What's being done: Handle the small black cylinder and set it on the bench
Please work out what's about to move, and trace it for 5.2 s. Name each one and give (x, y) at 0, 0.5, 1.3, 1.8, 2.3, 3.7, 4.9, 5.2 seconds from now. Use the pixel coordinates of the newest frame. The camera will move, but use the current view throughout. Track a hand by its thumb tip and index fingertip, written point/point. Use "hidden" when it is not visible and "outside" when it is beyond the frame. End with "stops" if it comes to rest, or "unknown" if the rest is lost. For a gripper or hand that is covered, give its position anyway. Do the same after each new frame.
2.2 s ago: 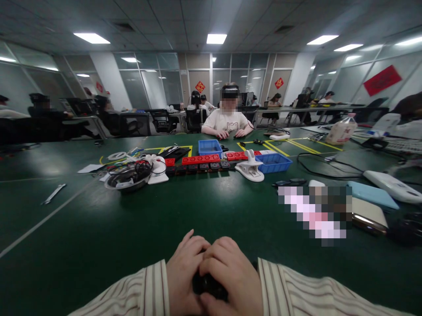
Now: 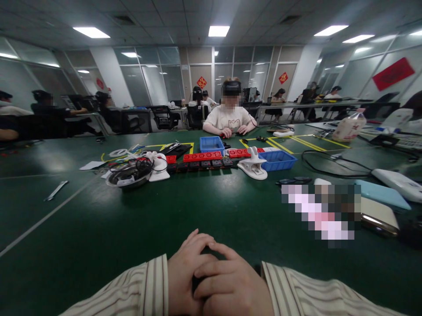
small black cylinder: (203, 279) (212, 286) (213, 288) (203, 282) (213, 292) (202, 283) (207, 282) (213, 288)
left hand: (211, 315)/(219, 268) (219, 308)/(220, 264) outside/(226, 253) (215, 315)/(221, 266) (221, 311)/(223, 254) (219, 315)/(218, 272) (219, 311)/(225, 261) outside/(222, 252)
right hand: (198, 312)/(200, 313) outside/(200, 276) outside/(197, 274) (198, 303)/(198, 295) outside/(197, 282) (197, 303)/(196, 293) outside outside/(200, 270)

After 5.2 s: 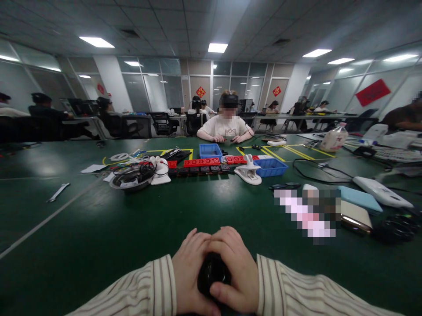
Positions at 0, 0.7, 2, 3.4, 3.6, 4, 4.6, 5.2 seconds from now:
small black cylinder: (214, 274) (203, 276) (208, 276) (213, 277) (213, 277) (205, 273) (212, 281) (213, 280)
left hand: (222, 310)/(221, 246) (218, 309)/(221, 267) (218, 286)/(218, 254) (219, 295)/(217, 258) (214, 289)/(214, 267) (214, 297)/(220, 260) (213, 292)/(216, 269) (220, 291)/(219, 257)
right hand: (213, 298)/(203, 257) (205, 298)/(200, 299) (205, 289)/(196, 264) (211, 295)/(208, 265) (208, 296)/(209, 268) (206, 283)/(202, 289) (210, 289)/(207, 278) (207, 289)/(203, 268)

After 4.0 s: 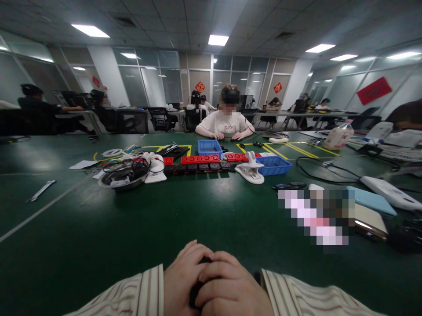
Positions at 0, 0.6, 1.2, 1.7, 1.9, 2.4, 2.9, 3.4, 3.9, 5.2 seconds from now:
small black cylinder: (202, 291) (210, 302) (211, 302) (199, 296) (206, 302) (208, 305) (211, 298) (207, 303) (212, 300) (210, 295)
left hand: outside/(220, 272) (211, 311)/(214, 282) (220, 312)/(218, 270) outside/(216, 287) outside/(220, 269) outside/(215, 286) outside/(220, 265) (214, 315)/(214, 282) outside/(220, 252) (221, 313)/(211, 273)
right hand: (203, 315)/outside outside/(204, 301) outside/(200, 289) outside outside/(193, 300) outside/(193, 304) outside/(196, 288) outside/(196, 304) outside/(197, 294) outside/(202, 281)

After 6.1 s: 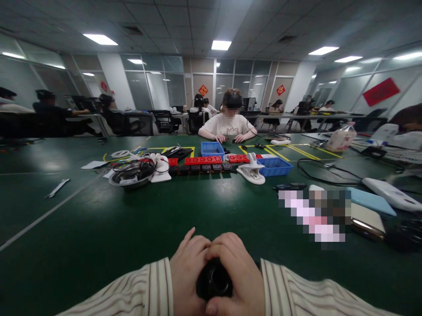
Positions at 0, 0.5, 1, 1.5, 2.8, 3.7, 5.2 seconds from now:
small black cylinder: (215, 281) (205, 280) (215, 284) (205, 284) (214, 272) (215, 282) (207, 290)
left hand: (219, 302)/(219, 263) (217, 305)/(221, 273) (221, 305)/(220, 266) (222, 312)/(220, 266) (220, 307)/(217, 248) outside/(220, 253) (217, 303)/(222, 268)
right hand: outside/(206, 267) (204, 307)/(202, 308) outside/(206, 272) (214, 297)/(199, 291) (213, 285)/(211, 256) (212, 302)/(203, 261) (220, 308)/(203, 313)

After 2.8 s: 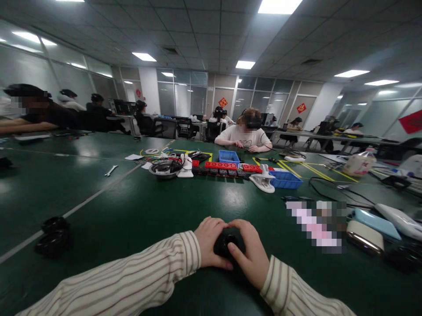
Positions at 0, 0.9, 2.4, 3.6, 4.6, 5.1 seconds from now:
small black cylinder: (229, 241) (229, 246) (223, 251) (230, 247) (230, 251) (227, 253)
left hand: (230, 268)/(230, 230) (231, 277)/(232, 234) (228, 265)/(233, 245) (229, 268)/(230, 240) (225, 264)/(229, 246) (223, 263)/(233, 247)
right hand: (229, 244)/(228, 229) (230, 249)/(224, 228) (234, 256)/(223, 256) (231, 248)/(228, 231) (221, 254)/(225, 239) (230, 252)/(222, 248)

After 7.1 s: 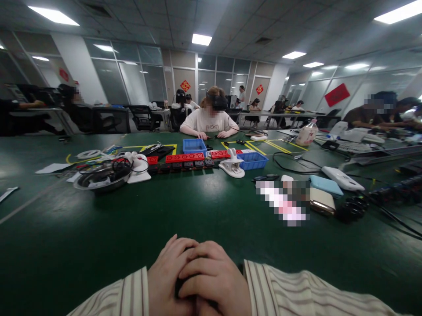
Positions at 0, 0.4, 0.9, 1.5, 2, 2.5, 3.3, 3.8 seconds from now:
small black cylinder: (187, 288) (196, 274) (187, 284) (194, 278) (196, 276) (193, 280) (196, 277) (195, 285)
left hand: (195, 294)/(204, 264) (198, 293)/(199, 262) (195, 293)/(204, 263) (192, 289)/(199, 266) (195, 294)/(199, 254) (190, 288)/(199, 270) (192, 288)/(199, 266) (191, 289)/(202, 249)
right hand: (192, 298)/(180, 301) (179, 295)/(189, 262) (192, 304)/(175, 294) (187, 291)/(184, 267) (185, 296)/(184, 258) (199, 290)/(187, 285) (188, 283)/(188, 271) (197, 298)/(180, 279)

